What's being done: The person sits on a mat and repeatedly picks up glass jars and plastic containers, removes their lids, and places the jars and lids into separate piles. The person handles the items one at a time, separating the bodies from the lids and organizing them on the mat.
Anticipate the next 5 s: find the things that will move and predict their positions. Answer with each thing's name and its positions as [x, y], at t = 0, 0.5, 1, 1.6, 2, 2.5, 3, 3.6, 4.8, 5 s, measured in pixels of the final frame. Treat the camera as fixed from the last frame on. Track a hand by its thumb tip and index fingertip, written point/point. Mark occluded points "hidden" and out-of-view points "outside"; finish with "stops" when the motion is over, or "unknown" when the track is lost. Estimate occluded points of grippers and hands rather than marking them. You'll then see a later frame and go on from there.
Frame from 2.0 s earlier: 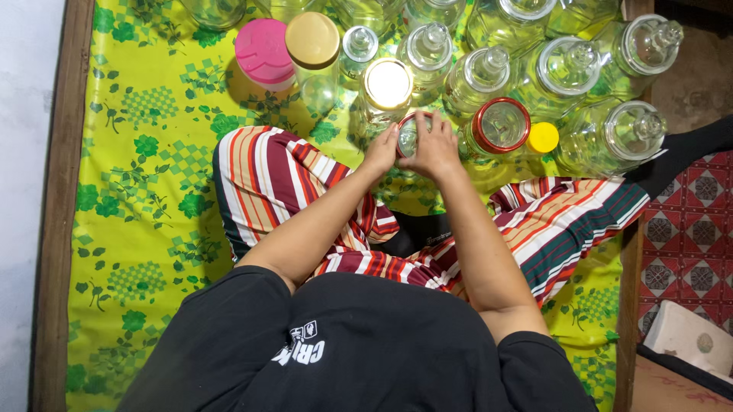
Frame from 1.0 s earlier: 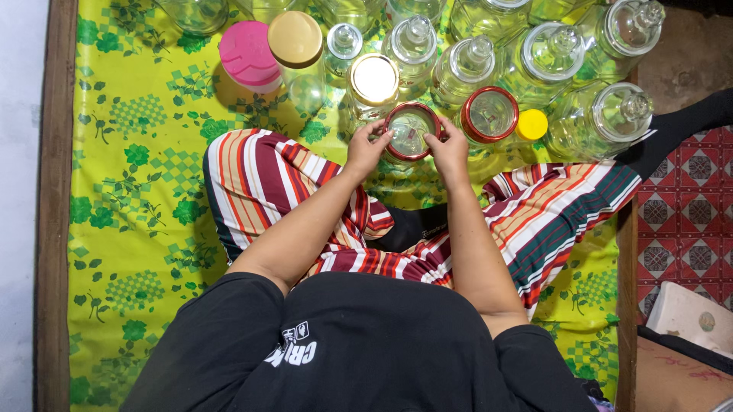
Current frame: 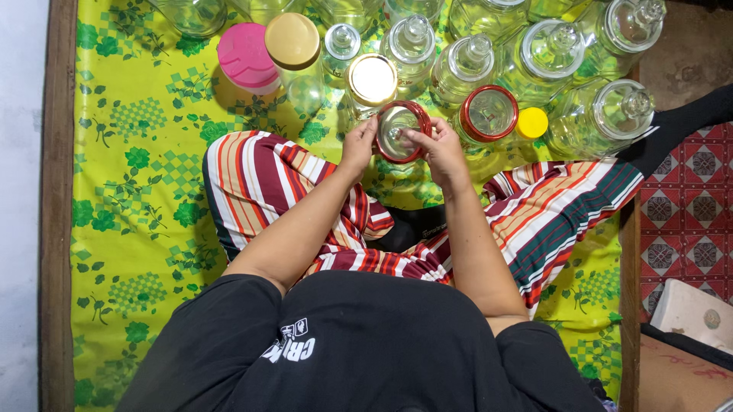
red-rimmed clear lid: [402, 132] [394, 126] [382, 144] [333, 137] [337, 140] stops
red-rimmed clear lid: [489, 112] [489, 112] [489, 112] [489, 112] [489, 112] [492, 118] [480, 119] [499, 114] [338, 137] [339, 138]
left hand: [374, 118]/[383, 116] [371, 111]/[391, 104] [374, 127]/[383, 110] [327, 122]/[329, 113] [440, 107]/[431, 103] [476, 106]/[466, 87] [470, 104]/[462, 88] [490, 99]/[490, 85] [334, 141]/[319, 128] [337, 138]/[327, 122]
right hand: [412, 131]/[418, 119] [374, 171]/[374, 143] [425, 117]/[423, 109] [461, 119]/[462, 112] [522, 127]/[534, 122] [504, 134]/[522, 117] [502, 130]/[518, 107] [514, 116]/[529, 101] [344, 168]/[330, 161] [344, 169]/[334, 163]

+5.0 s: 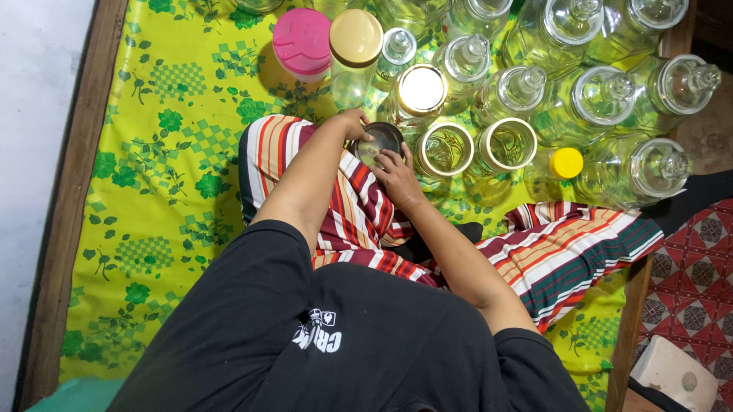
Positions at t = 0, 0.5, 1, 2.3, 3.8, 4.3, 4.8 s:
red-rimmed clear lid: [378, 149] [374, 136] [221, 96] [228, 69] stops
red-rimmed clear lid: [378, 143] [376, 131] [219, 90] [234, 61] stops
left hand: [374, 142]/[367, 124] [362, 136]/[384, 102] [213, 104]/[206, 97] [350, 34]/[354, 25] [408, 132]/[388, 74] stops
right hand: [379, 175]/[370, 167] [375, 173]/[360, 159] [317, 210]/[299, 205] [302, 211]/[294, 204] [408, 125]/[414, 60] [396, 122]/[411, 56] [419, 123]/[394, 70]

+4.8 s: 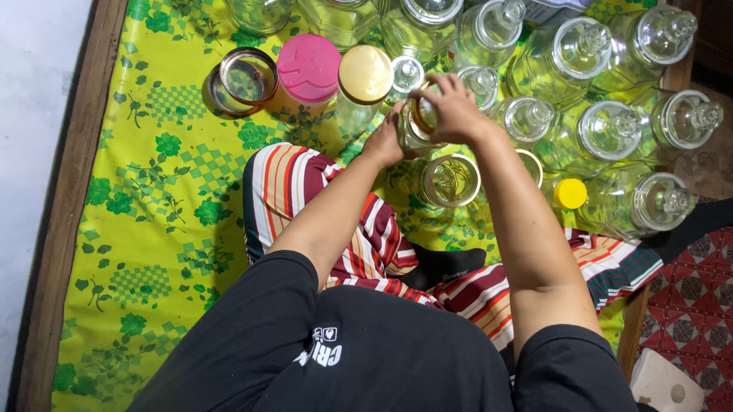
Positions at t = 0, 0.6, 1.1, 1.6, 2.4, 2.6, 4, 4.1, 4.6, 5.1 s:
shiny gold metal lid: [433, 110] [415, 130] [230, 89] [202, 106] [203, 118] stops
tan plastic lid: [365, 73] [365, 73] [365, 73] [365, 73] [372, 97] [433, 99] [410, 173] [406, 174] [426, 154] [424, 152]
tall clear plastic jar: [357, 108] [357, 108] [357, 108] [357, 108] [353, 118] [378, 100] [362, 135] [364, 139] [380, 135] [380, 133]
left hand: [421, 157]/[402, 99] [392, 117]/[397, 120] [219, 100]/[225, 100] [194, 115]/[207, 120] [315, 89]/[304, 96] [321, 96]/[308, 117] [329, 95]/[339, 111] [329, 102]/[340, 121] [400, 179]/[408, 120] [399, 161]/[386, 96]
right hand: [432, 147]/[409, 95] [445, 124]/[415, 108] [387, 141]/[375, 124] [392, 139]/[387, 124] [351, 128]/[358, 67] [399, 110]/[441, 63] [387, 192]/[405, 147] [391, 198]/[391, 158] [399, 167]/[434, 118] [402, 173]/[415, 121]

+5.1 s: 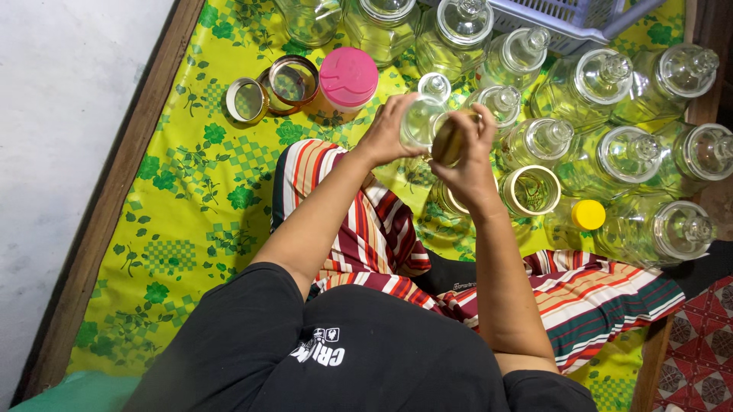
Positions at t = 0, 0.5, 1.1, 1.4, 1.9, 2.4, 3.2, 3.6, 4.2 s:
tan plastic lid: [451, 140] [463, 137] [306, 105] [271, 138] [259, 143] stops
tall clear plastic jar: [410, 126] [410, 112] [390, 112] stops
pink plastic lid: [348, 76] [348, 76] [348, 76] [348, 76] [351, 76] [345, 80] [441, 130] [432, 143] [427, 154]
translucent plastic tub: [344, 105] [344, 105] [344, 105] [344, 105] [344, 105] [341, 104] [406, 122] [394, 140] [394, 147]
left hand: [424, 156]/[418, 92] [429, 139]/[392, 67] [301, 107]/[306, 101] [247, 134]/[244, 138] [348, 117]/[318, 63] [365, 108]/[338, 57] [407, 155]/[392, 72] [382, 129]/[401, 99] [389, 131]/[400, 106]
right hand: [427, 165]/[445, 114] [437, 154]/[484, 115] [362, 184]/[372, 134] [357, 200]/[350, 175] [358, 197]/[350, 176] [369, 194]/[364, 173] [467, 137]/[449, 113] [446, 147]/[468, 106] [399, 202]/[436, 117]

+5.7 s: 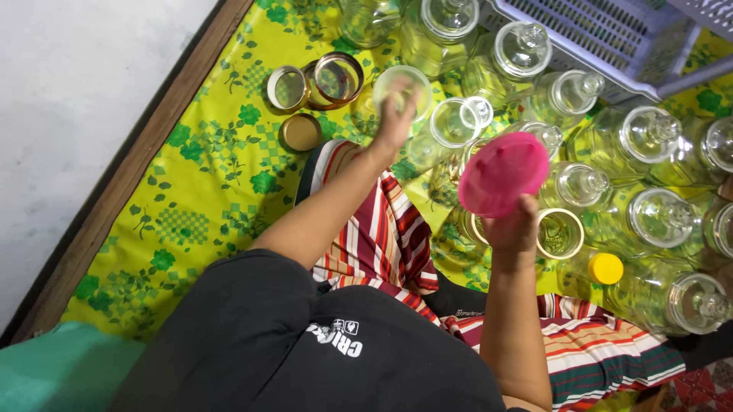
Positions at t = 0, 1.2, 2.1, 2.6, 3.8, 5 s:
pink plastic lid: [504, 174] [246, 114] [229, 84] stops
small glass knob lid: [476, 112] [476, 112] [474, 113] [455, 83] [311, 118] [311, 118]
left hand: [418, 88]/[411, 90] [285, 122]/[266, 94] [464, 82]/[459, 87] [442, 91]/[451, 72] [276, 146]/[274, 122] [496, 175]/[511, 139]
right hand: [520, 196]/[514, 150] [488, 122]/[495, 104] [468, 126]/[483, 107] [441, 108]/[467, 64] [335, 185]/[339, 158] [533, 155]/[572, 143]

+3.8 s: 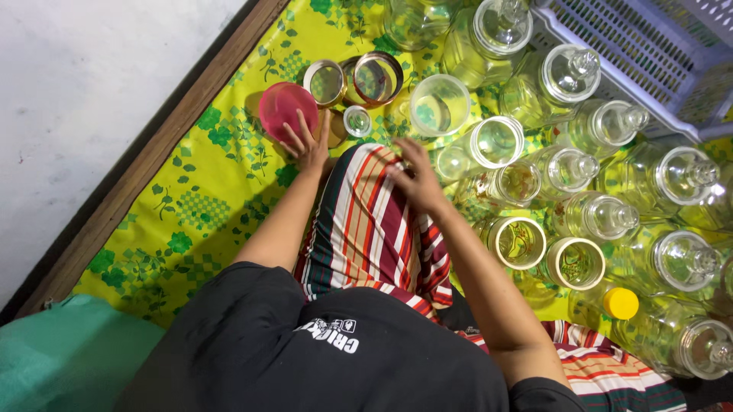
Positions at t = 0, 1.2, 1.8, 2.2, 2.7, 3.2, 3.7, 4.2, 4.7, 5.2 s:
glass knob lid: [570, 169] [570, 169] [573, 166] [613, 164] [440, 83] [320, 114] [334, 119] stops
glass knob lid: [610, 217] [610, 217] [610, 217] [610, 217] [610, 217] [610, 217] [610, 217] [601, 207] [616, 208] [602, 203]
left hand: [323, 131]/[327, 106] [545, 178]/[565, 145] [543, 166]/[557, 127] [586, 150]/[585, 135] [414, 93]/[420, 71] [305, 111]/[312, 110] [294, 115]/[285, 98] [557, 193]/[604, 172] [566, 212]/[593, 180] [570, 197]/[582, 174]
right hand: [389, 169]/[394, 145] [578, 165]/[620, 157] [564, 162]/[595, 162] [599, 164]/[632, 162] [525, 158]/[559, 130] [532, 182]/[548, 165] [592, 212]/[607, 202] [586, 203]/[625, 197] [592, 208]/[635, 206] [570, 212]/[634, 212]

